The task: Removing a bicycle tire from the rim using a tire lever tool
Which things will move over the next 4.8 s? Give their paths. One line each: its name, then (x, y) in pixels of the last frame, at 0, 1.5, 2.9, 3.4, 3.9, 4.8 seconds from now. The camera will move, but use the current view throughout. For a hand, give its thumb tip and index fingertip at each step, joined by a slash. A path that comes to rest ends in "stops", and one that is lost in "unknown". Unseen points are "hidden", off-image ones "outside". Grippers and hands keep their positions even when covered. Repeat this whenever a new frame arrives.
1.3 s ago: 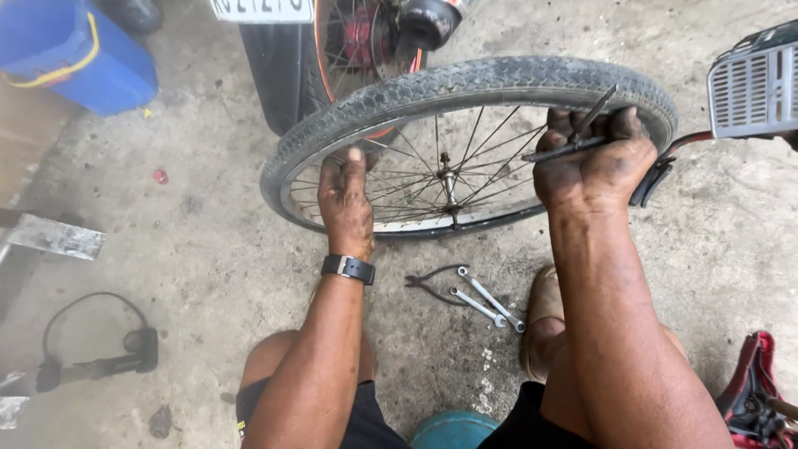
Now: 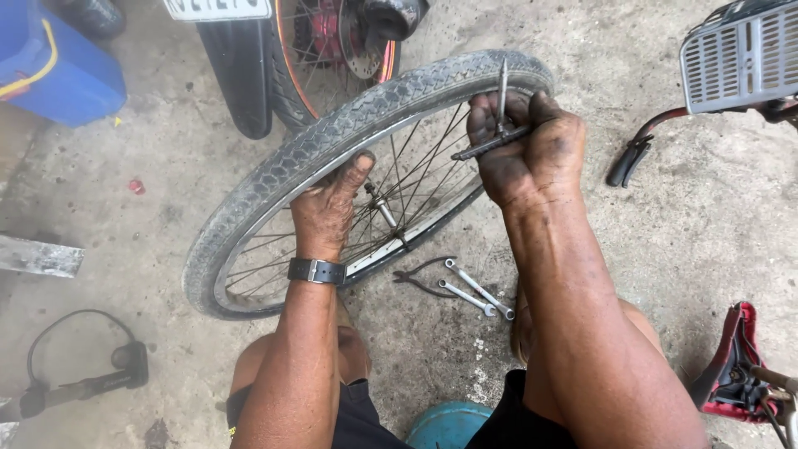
bicycle wheel with worn tire: (380, 206) (376, 197) (335, 213) (327, 225) (314, 226) (306, 235)
T-shaped metal tire lever: (500, 133) hidden (531, 104) (460, 116) (439, 108) (459, 140)
left hand: (367, 158)/(327, 127) (149, 245)/(156, 228) (308, 162)/(283, 127) (329, 164)/(295, 125) (336, 157)/(291, 133) (332, 167)/(286, 143)
right hand: (547, 98)/(514, 98) (483, 72)/(500, 75) (490, 117)/(492, 52) (438, 117)/(426, 70) (412, 88)/(411, 38) (431, 150)/(431, 154)

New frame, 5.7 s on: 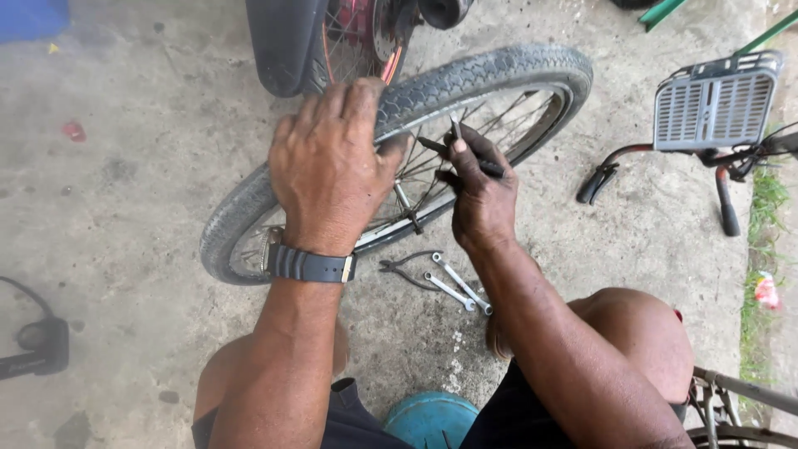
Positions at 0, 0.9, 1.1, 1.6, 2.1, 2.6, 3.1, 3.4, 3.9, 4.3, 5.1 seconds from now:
bicycle wheel with worn tire: (403, 193) (399, 183) (395, 183) (396, 183) (391, 183) (399, 179) (404, 182) (394, 189) (393, 191) (407, 199) (389, 227)
T-shaped metal tire lever: (461, 152) (544, 116) (529, 109) (526, 127) (555, 126) (590, 126) (558, 158) (541, 169) (509, 174) (524, 187) (502, 212)
left hand: (407, 138)/(370, 81) (388, 132)/(331, 84) (403, 138)/(372, 66) (396, 123)/(380, 59) (405, 116)/(378, 53) (510, 197)/(496, 173) (527, 154)/(517, 132) (508, 142)/(506, 142) (476, 126)/(464, 153) (483, 134)/(457, 153) (472, 194)/(435, 181)
right hand: (456, 145)/(458, 132) (508, 126)/(541, 32) (500, 102)/(531, 50) (508, 99)/(516, 68) (530, 114)/(519, 63) (536, 120)/(541, 97) (511, 117)/(515, 107) (503, 116)/(497, 117) (499, 104)/(483, 104) (495, 132)/(485, 126) (431, 125)/(424, 151)

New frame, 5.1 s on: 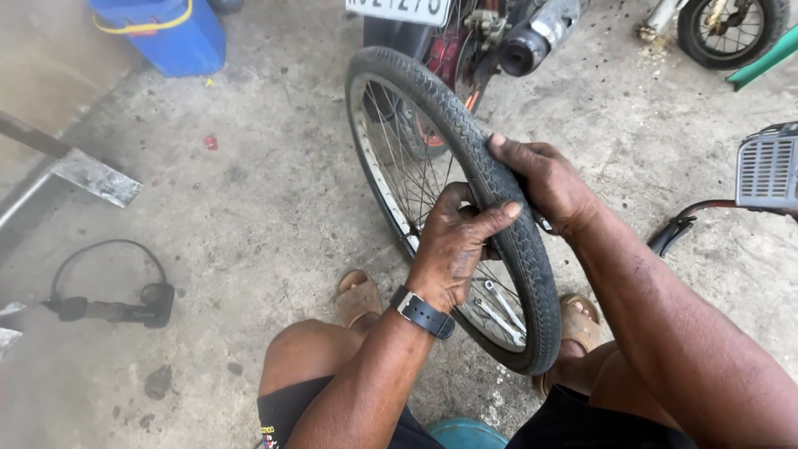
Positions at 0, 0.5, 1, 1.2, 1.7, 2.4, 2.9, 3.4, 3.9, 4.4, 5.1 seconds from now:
bicycle wheel with worn tire: (446, 222) (442, 220) (438, 232) (446, 232) (415, 205) (424, 211) (420, 213) (423, 216) (420, 214) (407, 206) (421, 223)
T-shaped metal tire lever: (544, 222) (547, 251) (554, 274) (573, 289) (549, 245) (551, 272) hidden hidden hidden (513, 247) (533, 280)
left hand: (517, 196)/(489, 189) (507, 207)/(490, 199) (454, 192)/(453, 197) (480, 196)/(473, 198) (524, 275)/(510, 258) (529, 279)/(517, 276) (517, 249)/(503, 250) (501, 259)/(489, 249) (491, 231)/(474, 212) (492, 244)/(468, 241) (538, 323)/(505, 311)
right hand: (489, 144)/(482, 168) (502, 167)/(489, 201) (505, 197)/(488, 225) (533, 204)/(515, 224) (543, 197)/(511, 208) (544, 189)/(472, 208) (538, 188)/(466, 211) (524, 222)/(480, 223) (476, 231)/(459, 235) (515, 181)/(466, 177) (516, 202)/(469, 209)

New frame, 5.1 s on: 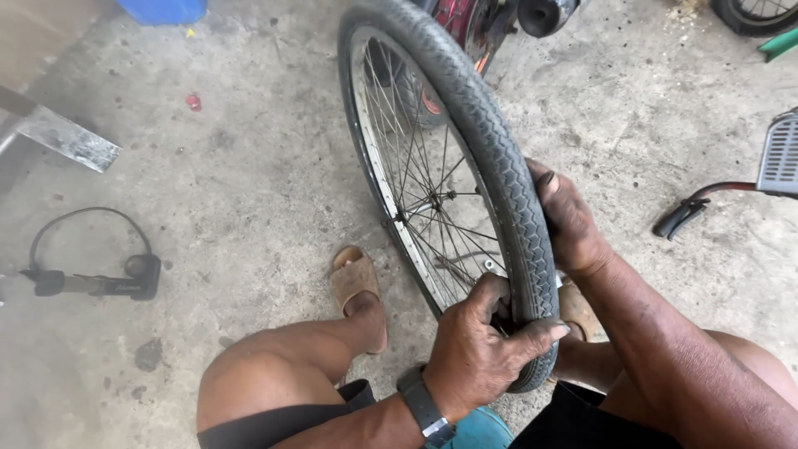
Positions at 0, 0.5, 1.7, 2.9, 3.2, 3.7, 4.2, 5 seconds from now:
bicycle wheel with worn tire: (428, 205) (450, 218) (428, 223) (444, 225) (418, 212) (434, 179) (447, 170) (450, 175)
T-shaped metal tire lever: (556, 277) hidden (523, 287) (599, 252) (594, 183) (665, 135) (579, 117) (541, 119)
left hand: (559, 326)/(519, 307) (563, 328)/(544, 321) (502, 308)/(484, 277) (456, 190)/(436, 90) (434, 174)/(407, 111) (423, 145)/(393, 86) (465, 144)/(421, 93) (474, 142)/(436, 98)
right hand: (545, 186)/(484, 189) (556, 191)/(501, 224) (496, 216)/(460, 229) (537, 242)/(528, 182) (553, 203)/(514, 142) (649, 65)/(626, 118) (554, 124)/(592, 44) (540, 115)/(501, 17)

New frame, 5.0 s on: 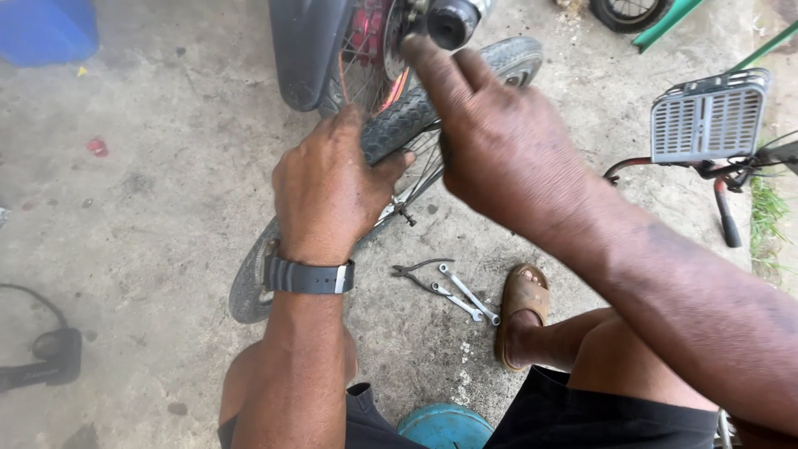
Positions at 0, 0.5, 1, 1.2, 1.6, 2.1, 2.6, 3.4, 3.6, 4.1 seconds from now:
bicycle wheel with worn tire: (391, 193) (387, 193) (378, 189) (371, 183) (376, 188) (379, 193) (383, 185) (396, 158) (400, 149) (386, 130)
T-shaped metal tire lever: (468, 130) (446, 134) (438, 155) (395, 179) (429, 192) (433, 155) (480, 139) (543, 184) (565, 128) (519, 117)
left hand: (409, 158)/(364, 120) (394, 159)/(364, 122) (375, 161)/(334, 102) (356, 172)/(333, 112) (351, 177)/(342, 112) (365, 174)/(341, 112) (309, 193)/(285, 157) (292, 148)/(268, 119) (278, 146)/(247, 113) (214, 130)/(164, 106)
right hand: (466, 127)/(414, 40) (459, 129)/(457, 29) (429, 137)/(463, 111) (389, 157)/(403, 140) (445, 108)/(434, 101) (421, 84)/(423, 97) (474, 69)/(480, 86) (519, 156)/(522, 157) (535, 112)/(559, 88) (505, 89)/(511, 90)

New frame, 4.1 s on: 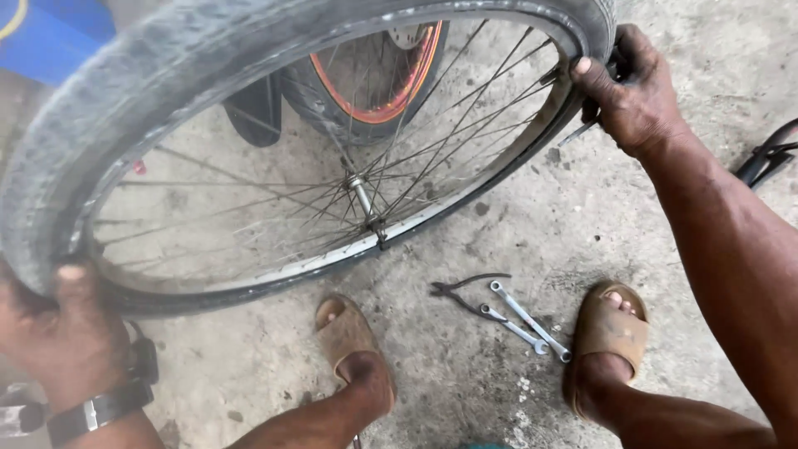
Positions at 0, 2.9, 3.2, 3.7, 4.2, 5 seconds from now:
bicycle wheel with worn tire: (355, 187) (373, 240) (351, 286) (356, 336) (389, 354) (385, 248)
T-shaped metal tire lever: (601, 106) (664, 185) (637, 392) outside outside outside
left hand: (71, 268)/(28, 226) (133, 278)/(142, 255) (117, 298)/(126, 265) (108, 340)/(66, 287) (117, 358)/(82, 314) (151, 270)/(149, 279)
right hand: (573, 62)/(589, 57) (626, 54)/(652, 38) (605, 128)/(658, 98) (627, 196)/(691, 150) (722, 210)/(780, 206) (502, 369)/(509, 349)

